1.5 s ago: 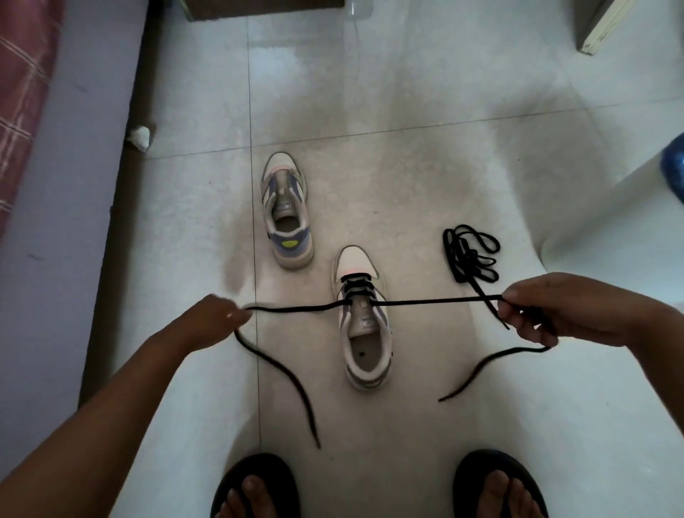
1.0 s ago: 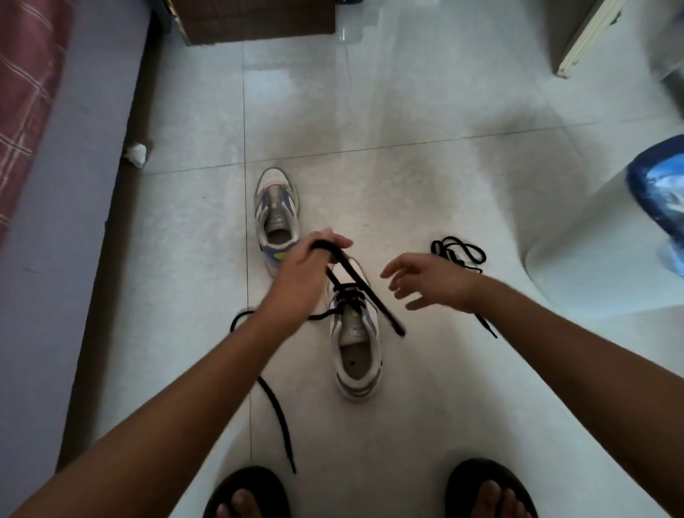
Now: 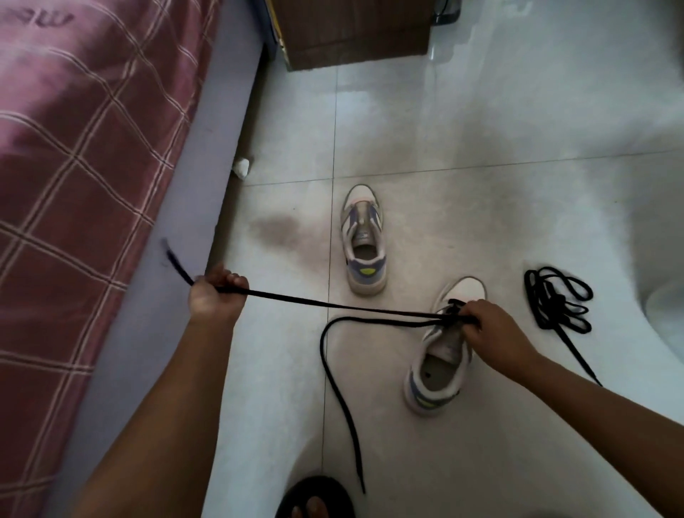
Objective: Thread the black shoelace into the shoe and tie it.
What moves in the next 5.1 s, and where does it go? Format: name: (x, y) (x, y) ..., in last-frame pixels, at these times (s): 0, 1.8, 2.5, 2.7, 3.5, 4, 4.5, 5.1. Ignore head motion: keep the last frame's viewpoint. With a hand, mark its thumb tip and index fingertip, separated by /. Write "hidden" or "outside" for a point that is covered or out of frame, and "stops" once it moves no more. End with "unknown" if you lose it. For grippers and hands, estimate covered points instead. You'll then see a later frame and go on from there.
white and purple sneaker: (446, 344) (446, 322) (510, 256) (536, 237) (541, 223) (537, 232) (543, 243) (528, 267)
black shoelace: (445, 316) (454, 308) (516, 236) (539, 226) (545, 218) (543, 227) (549, 237) (538, 256)
left hand: (209, 278)/(225, 268) (442, 324)/(446, 334) (483, 258)/(483, 250) (515, 260)/(497, 239) (529, 254)/(523, 224) (525, 257)/(519, 229) (532, 269)/(526, 234) (516, 286)/(512, 256)
right hand: (466, 328)/(457, 321) (658, 323)/(642, 326) (511, 259)/(515, 244) (536, 252)/(547, 248) (540, 257)/(544, 252) (530, 267)/(535, 277) (538, 267)/(543, 280) (525, 281)/(535, 300)

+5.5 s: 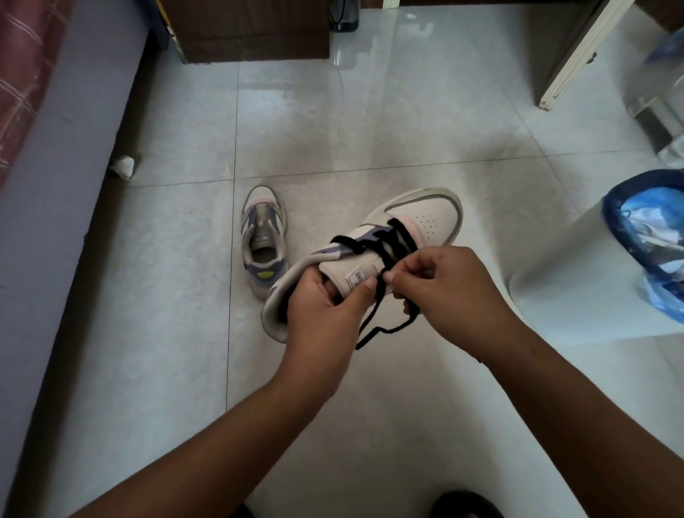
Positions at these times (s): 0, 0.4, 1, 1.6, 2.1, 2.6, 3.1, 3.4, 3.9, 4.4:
white and purple sneaker: (366, 262) (366, 266) (368, 299) (342, 328) (344, 337) (337, 344) (339, 342) (338, 322) (341, 345) (266, 394)
black shoelace: (389, 249) (389, 258) (382, 286) (355, 304) (354, 317) (351, 326) (352, 330) (352, 312) (356, 335) (274, 385)
left hand: (375, 280)/(367, 254) (376, 286)/(366, 258) (375, 313)/(376, 282) (319, 291)/(324, 297) (320, 300)/(323, 303) (319, 300)/(325, 304) (320, 296)/(328, 301) (323, 284)/(338, 285) (330, 307)/(335, 312) (266, 344)/(256, 358)
right hand: (385, 269)/(387, 282) (386, 287)/(397, 259) (385, 303)/(393, 293) (519, 225)/(527, 213) (371, 298)/(381, 294) (366, 297)/(365, 285) (356, 311)/(367, 317) (351, 272)/(345, 284) (356, 273)/(354, 267) (411, 226)/(408, 224)

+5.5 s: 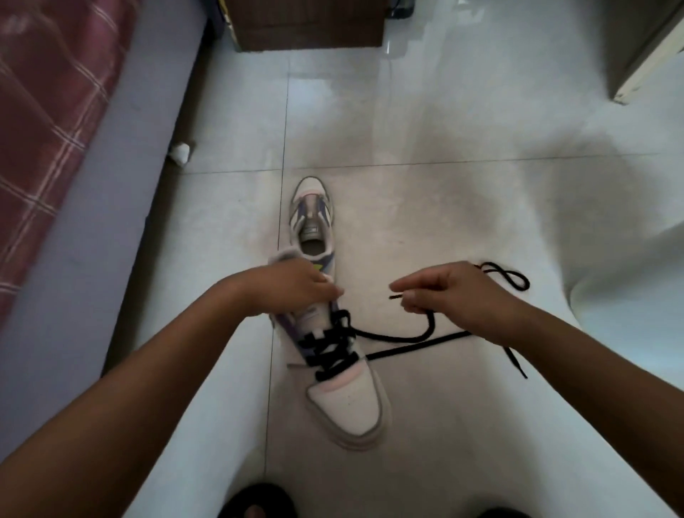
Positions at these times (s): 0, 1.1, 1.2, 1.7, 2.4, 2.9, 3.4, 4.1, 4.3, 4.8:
white and purple sneaker: (329, 352) (388, 360) (388, 355) (387, 343) (383, 326) (395, 316) (352, 286) (373, 276) (374, 283) (357, 270)
black shoelace: (335, 348) (405, 352) (407, 351) (410, 344) (419, 315) (408, 281) (352, 267) (370, 267) (373, 276) (357, 269)
left hand: (344, 286)/(315, 305) (403, 276)/(373, 304) (402, 275)/(370, 302) (396, 275)/(386, 297) (377, 265)/(387, 289) (369, 277)/(386, 288) (319, 278)/(330, 274) (343, 295)/(352, 283) (350, 304)/(360, 290) (334, 302)/(333, 280)
right hand: (404, 297)/(391, 289) (401, 318)/(398, 328) (400, 317)/(398, 325) (394, 318)/(394, 327) (388, 330)/(390, 302) (415, 293)/(413, 293) (456, 420)/(461, 425) (374, 293)/(382, 298) (378, 312)/(387, 321) (443, 354)/(451, 359)

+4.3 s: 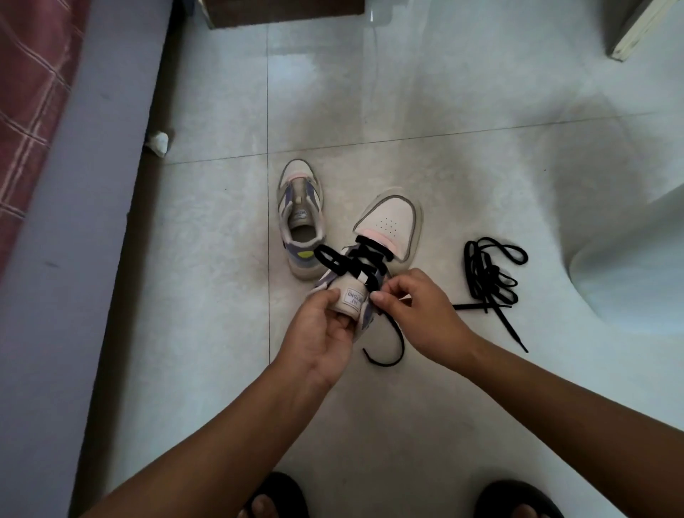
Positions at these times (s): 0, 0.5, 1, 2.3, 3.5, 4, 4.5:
white and purple sneaker: (366, 267) (347, 254) (368, 342) (372, 359) (346, 351) stops
black shoelace: (364, 260) (348, 253) (371, 322) (407, 348) (340, 316) stops
left hand: (343, 290)/(352, 275) (326, 289)/(323, 266) (366, 352)/(372, 341) (414, 343)/(406, 340) (350, 303)/(347, 322) (374, 269)/(374, 266) (348, 344)/(346, 343)
right hand: (372, 296)/(382, 305) (441, 335)/(450, 340) (504, 375)/(506, 376) (405, 359)/(408, 347) (588, 330)/(579, 331) (458, 307)/(444, 323) (361, 328)/(362, 316)

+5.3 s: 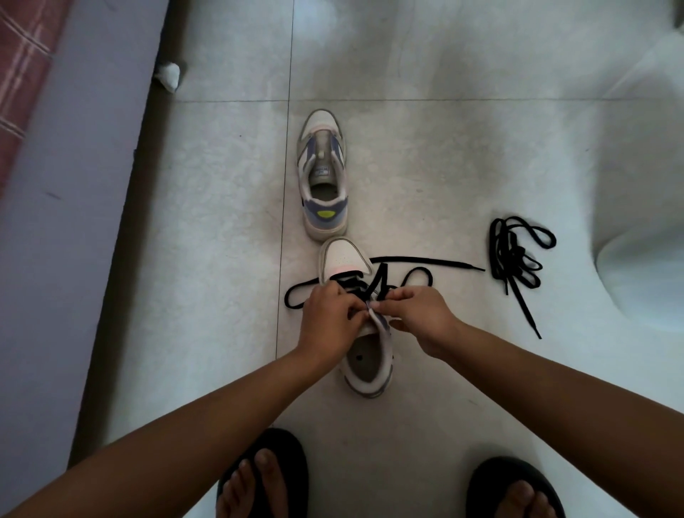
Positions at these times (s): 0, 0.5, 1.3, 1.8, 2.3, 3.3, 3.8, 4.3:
white and purple sneaker: (358, 318) (352, 328) (399, 308) (405, 312) (434, 300) stops
black shoelace: (358, 286) (357, 295) (390, 286) (414, 290) (437, 277) stops
left hand: (368, 305)/(365, 299) (339, 307)/(338, 299) (290, 334)/(283, 322) (411, 300)/(400, 283) (383, 355)/(367, 357) (442, 297)/(428, 285) (438, 299)/(434, 300) (434, 312)/(428, 318)
right hand: (368, 304)/(379, 302) (368, 325)/(385, 318) (421, 307)/(436, 300) (422, 310)/(438, 303) (457, 303)/(473, 302) (454, 281)/(447, 287) (452, 278)/(446, 289) (448, 295)/(445, 297)

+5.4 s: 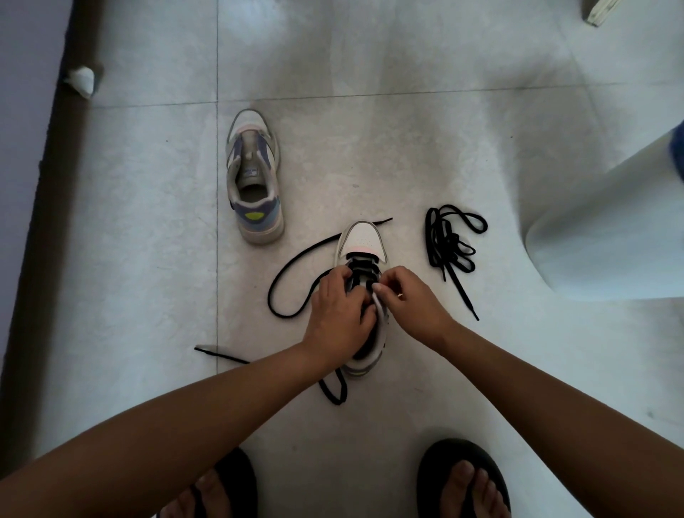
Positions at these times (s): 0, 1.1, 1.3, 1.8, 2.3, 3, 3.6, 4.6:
white and purple sneaker: (363, 298) (364, 299) (365, 299) (364, 299) (364, 299) (363, 301) (370, 297) (389, 293)
black shoelace: (364, 272) (367, 274) (368, 273) (368, 273) (367, 273) (364, 275) (369, 269) (384, 261)
left hand: (369, 302)/(359, 297) (370, 305)/(362, 293) (366, 301)/(361, 291) (368, 300)/(361, 293) (371, 298)/(361, 290) (355, 322)/(347, 323) (354, 271)/(344, 280) (169, 157)/(188, 185)
right hand: (377, 283)/(379, 289) (388, 278)/(387, 283) (393, 280)/(392, 278) (382, 287)/(387, 289) (386, 280)/(380, 275) (379, 305)/(382, 286) (393, 293)/(393, 274) (414, 289)/(414, 274)

